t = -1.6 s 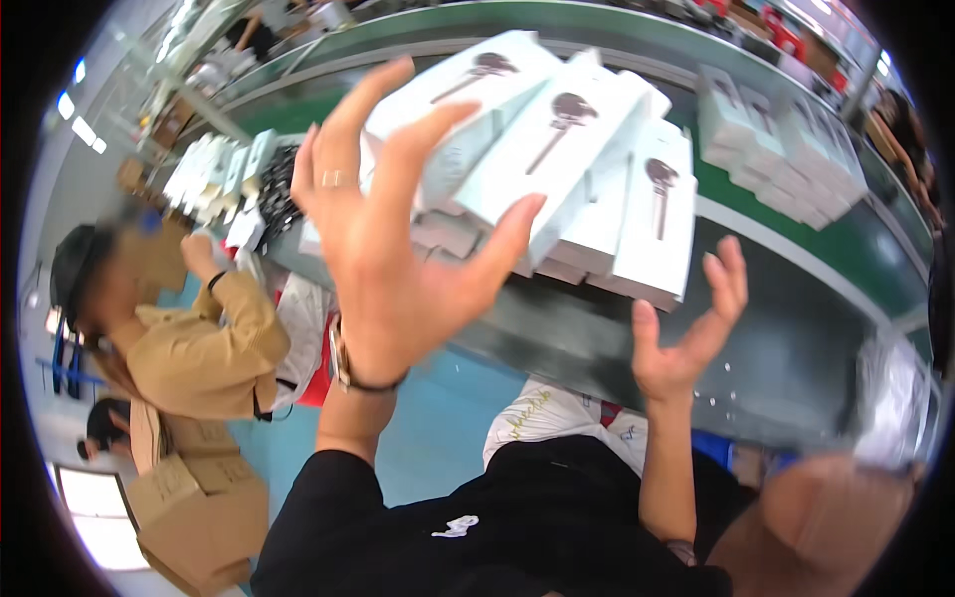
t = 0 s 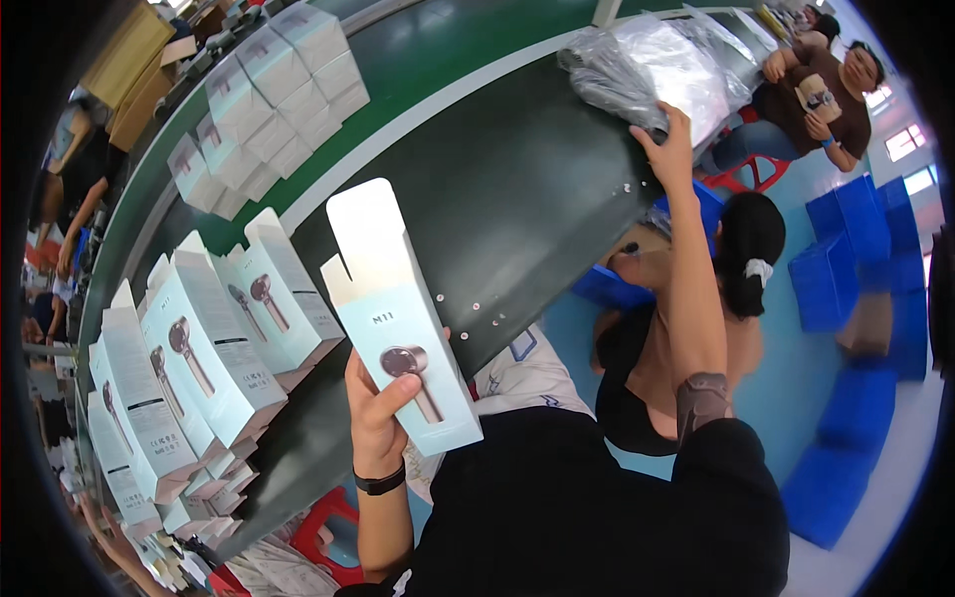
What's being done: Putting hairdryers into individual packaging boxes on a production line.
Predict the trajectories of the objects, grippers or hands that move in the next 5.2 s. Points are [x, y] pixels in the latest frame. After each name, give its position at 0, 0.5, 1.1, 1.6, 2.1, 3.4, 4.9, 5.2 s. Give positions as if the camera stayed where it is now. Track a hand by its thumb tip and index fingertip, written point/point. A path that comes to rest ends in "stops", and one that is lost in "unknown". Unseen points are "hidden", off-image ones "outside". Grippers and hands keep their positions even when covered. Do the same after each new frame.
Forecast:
pale blue hairdryer box: [400, 336] [423, 474] [431, 535] [462, 451] [471, 416] [459, 237] stops
pale blue hairdryer box: [216, 340] [216, 340] [216, 340] [216, 340] [216, 340] [302, 359] [417, 499] [428, 513]
grey hairdryer in plastic bag: [619, 82] [677, 218] [428, 477] [425, 431] [459, 393] hidden hidden hidden
grey hairdryer in plastic bag: hidden hidden hidden hidden hidden hidden [599, 431] [456, 415]
left hand: [416, 385]/[400, 319] [420, 525]/[365, 449] [402, 561]/[422, 472] [478, 509]/[422, 428] [489, 463]/[417, 382] [341, 520]/[257, 421] [419, 538]/[407, 469] [434, 553]/[432, 475]
right hand: [633, 131]/[659, 106] [778, 263]/[796, 220] [467, 495]/[443, 463] [452, 444]/[432, 430] [485, 451]/[467, 369] [392, 492]/[377, 503] [650, 326]/[671, 246] [498, 391]/[473, 404]

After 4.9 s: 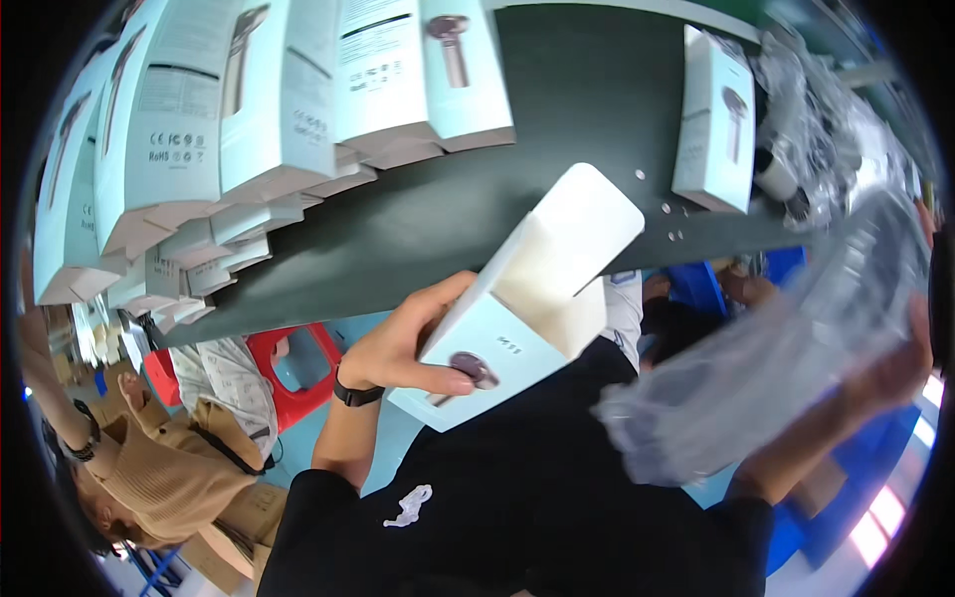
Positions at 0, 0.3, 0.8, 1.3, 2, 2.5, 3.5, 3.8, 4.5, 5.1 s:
pale blue hairdryer box: [492, 336] [510, 362] [639, 286] [543, 286] [720, 75] stops
grey hairdryer in plastic bag: [776, 358] [710, 249] [715, 235] hidden hidden hidden hidden hidden hidden hidden
grey hairdryer in plastic bag: hidden hidden hidden hidden hidden [761, 109] [694, 243] [658, 173] [637, 152] [548, 136]
left hand: [474, 389]/[498, 291] [482, 417]/[525, 314] [604, 339]/[607, 250] [521, 309]/[505, 216] [704, 191]/[712, 94] [698, 183]/[718, 135] [657, 291]/[668, 273] [592, 197]/[585, 188] [646, 239]/[644, 231] [636, 239]/[622, 185]
right hand: [874, 293]/[921, 253] [754, 255]/[787, 245] [708, 262]/[714, 222] [591, 272]/[607, 229] [762, 147]/[789, 131] [735, 101]/[755, 118] [650, 299]/[734, 296] [586, 302]/[689, 221] [637, 220]/[718, 149] [679, 286]/[721, 249]

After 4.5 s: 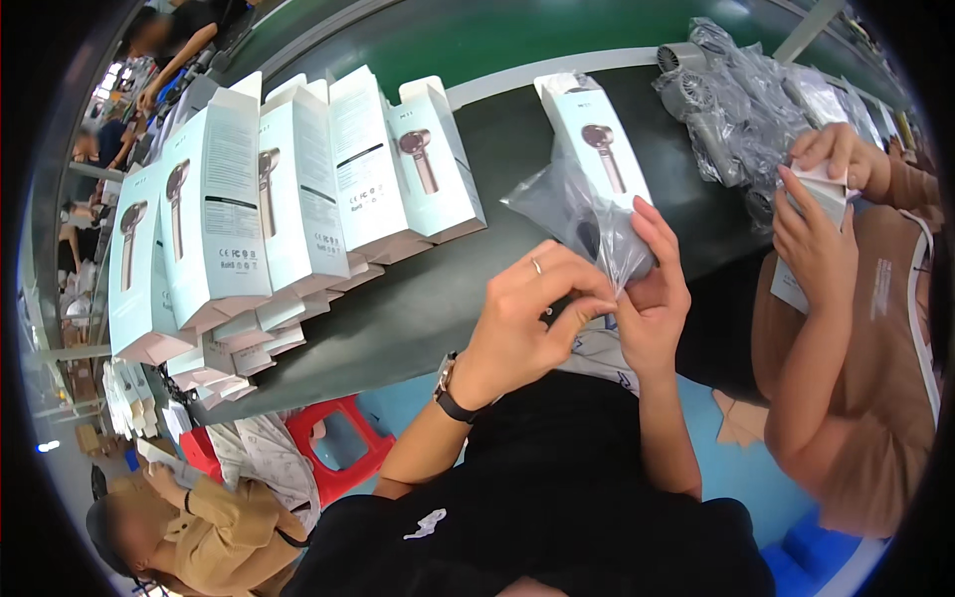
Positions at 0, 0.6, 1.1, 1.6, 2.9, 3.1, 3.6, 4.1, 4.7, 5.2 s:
pale blue hairdryer box: [213, 209] [213, 209] [213, 209] [291, 164] [515, 383] [525, 418] [542, 398] [565, 371] [626, 178] [626, 178]
grey hairdryer in plastic bag: [589, 231] [519, 232] [582, 247] [568, 269] [602, 335] [573, 380] [559, 347] [575, 331] hidden hidden
grey hairdryer in plastic bag: hidden hidden hidden hidden hidden hidden hidden hidden [694, 146] [721, 202]
left hand: [606, 301]/[601, 296] [599, 302]/[584, 259] [505, 408]/[497, 333] [303, 219]/[270, 132] [487, 425]/[473, 403] [559, 468]/[543, 354] [585, 404]/[530, 329] [593, 385]/[526, 281] [614, 243]/[592, 198] [526, 357]/[515, 339]
right hand: [603, 286]/[658, 208] [639, 334]/[671, 295] [611, 320]/[647, 263] [585, 309]/[623, 258] [604, 363]/[634, 293] [588, 412]/[584, 345] [563, 335]/[554, 311] [614, 285]/[636, 231] [694, 171]/[718, 148] [712, 200]/[734, 184]

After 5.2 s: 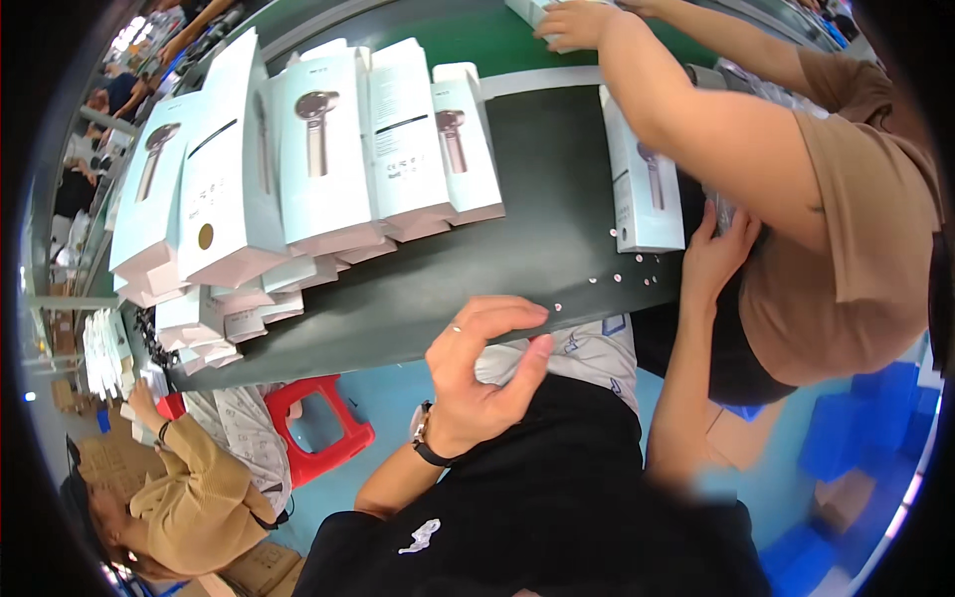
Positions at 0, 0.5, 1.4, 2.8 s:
pale blue hairdryer box: [228, 164] [228, 164] [228, 164] [242, 189]
grey hairdryer in plastic bag: [724, 206] [703, 334] [474, 339] [666, 277]
empty clear plastic bag: hidden hidden [608, 191] [655, 166]
left hand: [537, 337]/[530, 317] [657, 376]/[641, 275] [415, 320]/[451, 296] [232, 96]/[192, 3]
right hand: [715, 204]/[737, 190] [717, 392]/[724, 371] [647, 241]/[655, 236] [717, 260]/[707, 213]

